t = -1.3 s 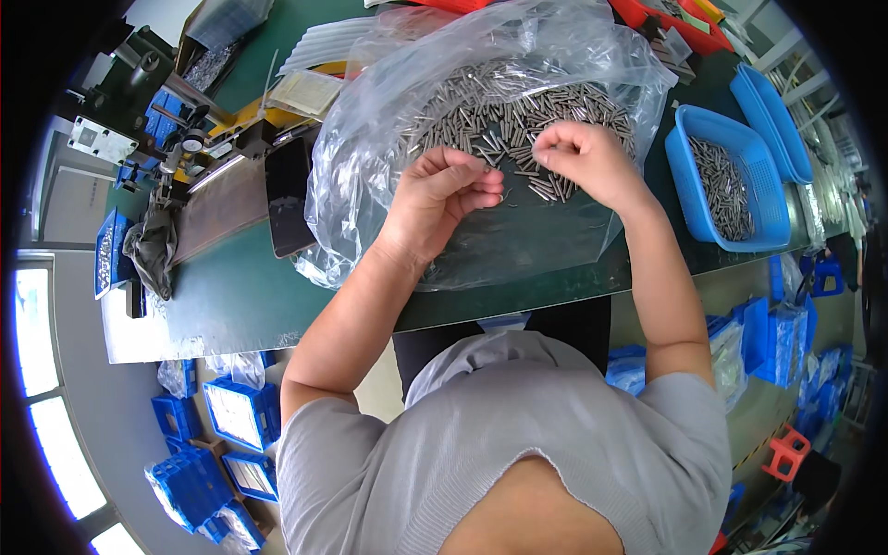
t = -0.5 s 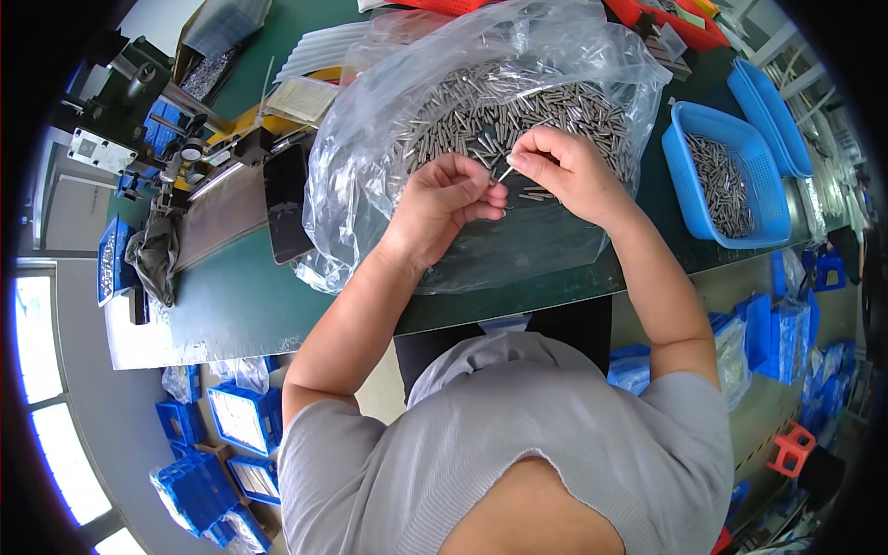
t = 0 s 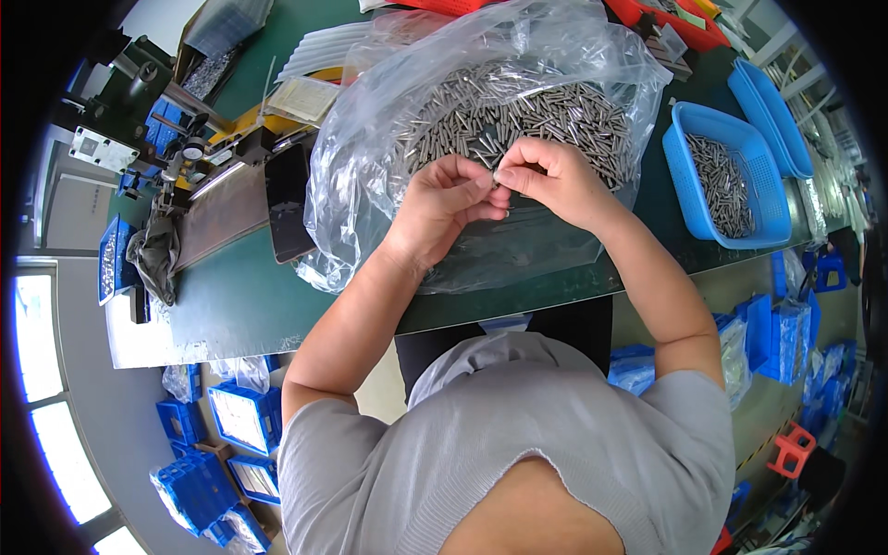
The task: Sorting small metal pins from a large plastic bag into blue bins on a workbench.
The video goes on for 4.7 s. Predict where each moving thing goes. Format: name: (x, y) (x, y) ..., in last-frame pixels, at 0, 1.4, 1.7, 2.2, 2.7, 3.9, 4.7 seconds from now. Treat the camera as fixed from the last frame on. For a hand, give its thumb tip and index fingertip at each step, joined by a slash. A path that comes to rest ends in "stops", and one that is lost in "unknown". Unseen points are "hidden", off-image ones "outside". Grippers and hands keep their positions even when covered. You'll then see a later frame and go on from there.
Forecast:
left hand: (484, 176)/(489, 178) (471, 167)/(475, 169) (484, 176)/(489, 177) (487, 178)/(490, 181) (467, 167)/(475, 169) (483, 178)/(487, 179) (465, 166)/(472, 168)
right hand: (502, 176)/(505, 177) (525, 171)/(525, 165) (519, 171)/(521, 169) (504, 178)/(507, 178) (544, 156)/(540, 156) (517, 172)/(522, 170) (532, 181)/(528, 178)

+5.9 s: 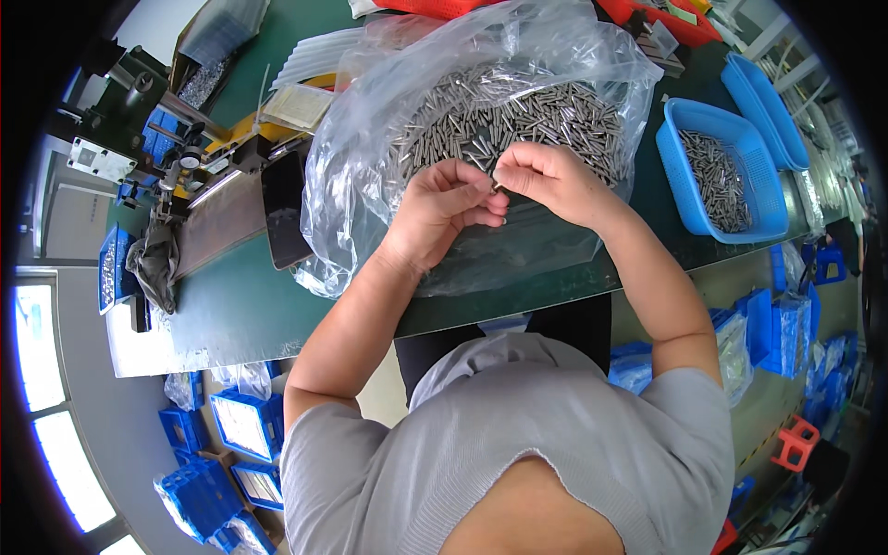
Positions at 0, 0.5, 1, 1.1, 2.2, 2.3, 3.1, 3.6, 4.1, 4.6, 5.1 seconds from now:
left hand: (484, 183)/(485, 185) (469, 177)/(475, 180) (464, 169)/(468, 170) (463, 166)/(468, 167) (469, 175)/(473, 178) (468, 174)/(473, 177) (459, 169)/(466, 170) (454, 166)/(459, 167) (475, 178)/(478, 179) (475, 175)/(478, 178) (449, 162)/(454, 165)
right hand: (500, 183)/(507, 181) (700, 123)/(705, 119) (575, 186)/(557, 167) (556, 184)/(541, 166) (502, 174)/(506, 172) (501, 174)/(505, 172) (525, 130)/(519, 136) (520, 191)/(516, 178) (512, 174)/(516, 174) (493, 179)/(494, 180) (504, 212)/(502, 198)

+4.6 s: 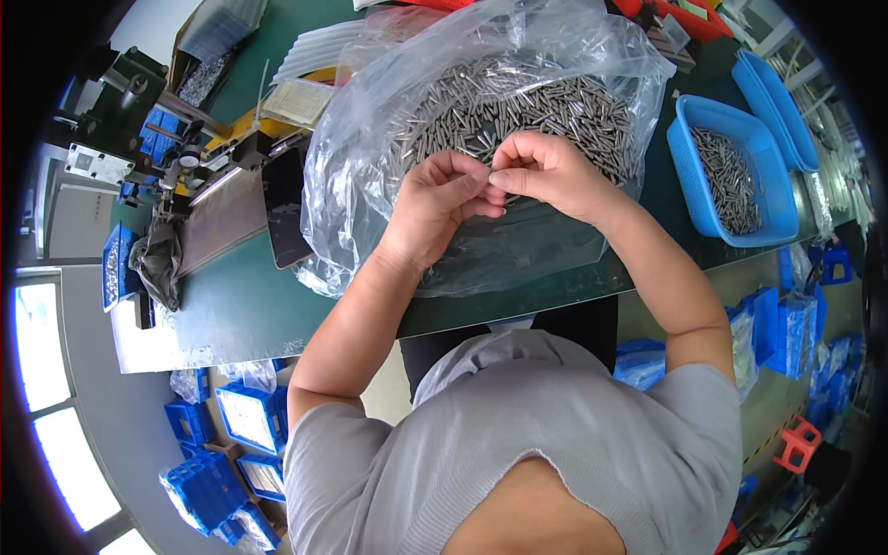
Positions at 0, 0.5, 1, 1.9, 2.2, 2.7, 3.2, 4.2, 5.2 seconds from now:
small metal pin: hidden (506, 201) (507, 167) (495, 166) (492, 166) hidden hidden hidden hidden
left hand: (479, 171)/(483, 174) (452, 158)/(457, 161) (464, 165)/(469, 167) (473, 170)/(482, 173) (470, 167)/(478, 170) (461, 160)/(467, 163) unknown
right hand: (498, 176)/(499, 176) (509, 209)/(508, 195) (517, 154)/(516, 156) (506, 155)/(507, 154) (503, 161)/(504, 158) (517, 134)/(512, 137) (504, 189)/(504, 181) (491, 172)/(499, 171) (511, 192)/(511, 180)

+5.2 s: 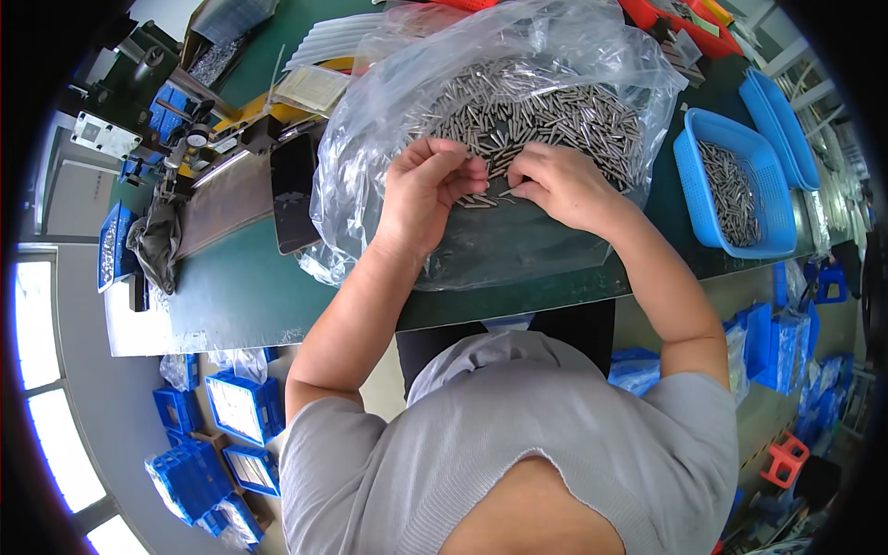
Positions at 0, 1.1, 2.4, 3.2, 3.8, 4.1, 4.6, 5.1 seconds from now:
small metal pin: (506, 193) (499, 170) hidden hidden hidden hidden hidden hidden
left hand: (455, 149)/(460, 150) (486, 169)/(492, 171) (484, 162)/(489, 165) (469, 156)/(473, 157) (460, 152)/(465, 154) (464, 155)/(469, 155) (465, 156)/(469, 156) (489, 170)/(493, 173)
right hand: (520, 192)/(521, 181) (504, 160)/(508, 162) (520, 143)/(505, 143) (553, 117)/(542, 117) (521, 179)/(523, 170) (524, 181)/(525, 169) (516, 189)/(521, 182) (523, 152)/(518, 157)

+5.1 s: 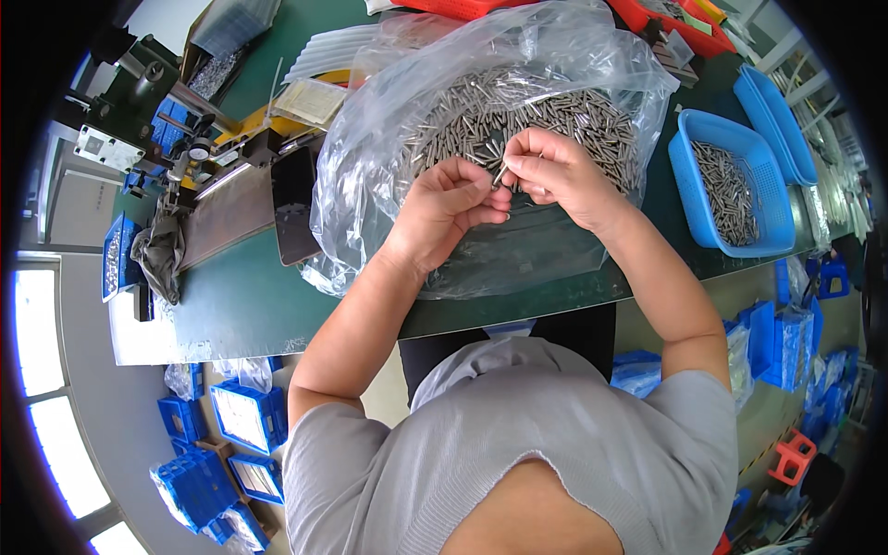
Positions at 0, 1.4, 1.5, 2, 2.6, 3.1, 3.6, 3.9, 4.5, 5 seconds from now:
small metal pin: hidden hidden hidden hidden hidden (493, 171) (483, 164) (535, 141) hidden hidden
left hand: (483, 179)/(488, 182) (430, 150)/(438, 149) (427, 146)/(433, 143) (435, 150)/(439, 152) (447, 156)/(451, 157) (476, 170)/(481, 174) (469, 165)/(476, 168) (451, 155)/(459, 158) (453, 157)/(457, 159) (476, 170)/(481, 173)
right hand: (516, 160)/(511, 165) (530, 196)/(519, 181) (492, 217)/(480, 206) (522, 192)/(519, 185) (506, 184)/(509, 176) (506, 159)/(505, 159) (494, 167)/(492, 168) (540, 116)/(532, 119) (518, 199)/(523, 190) (508, 151)/(510, 156)

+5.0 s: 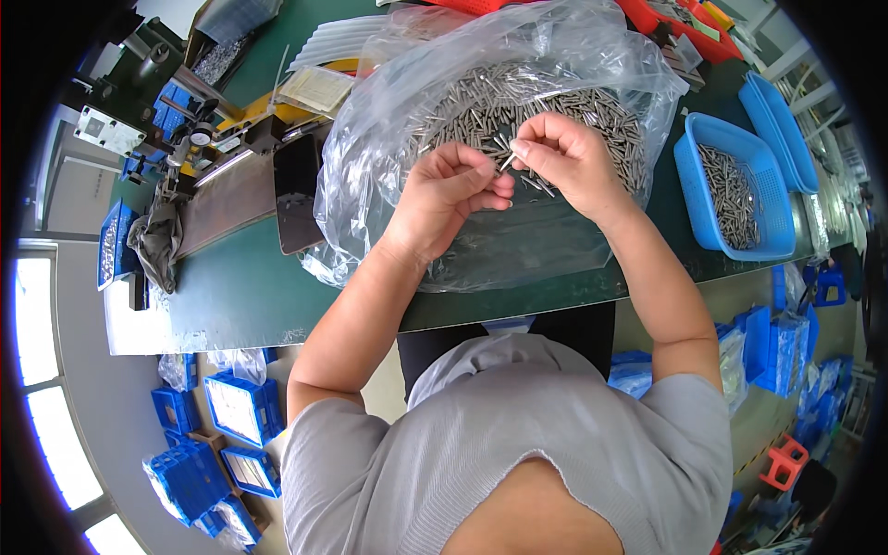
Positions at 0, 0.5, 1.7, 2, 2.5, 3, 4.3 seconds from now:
small metal pin: hidden hidden (515, 181) (512, 182) (506, 166) (496, 175) hidden
right hand: (518, 145)/(520, 151) (506, 159)/(507, 163) (532, 177)/(534, 169) (528, 181)/(529, 174) (527, 162)/(526, 157) (505, 172)/(507, 171) (518, 154)/(523, 156)

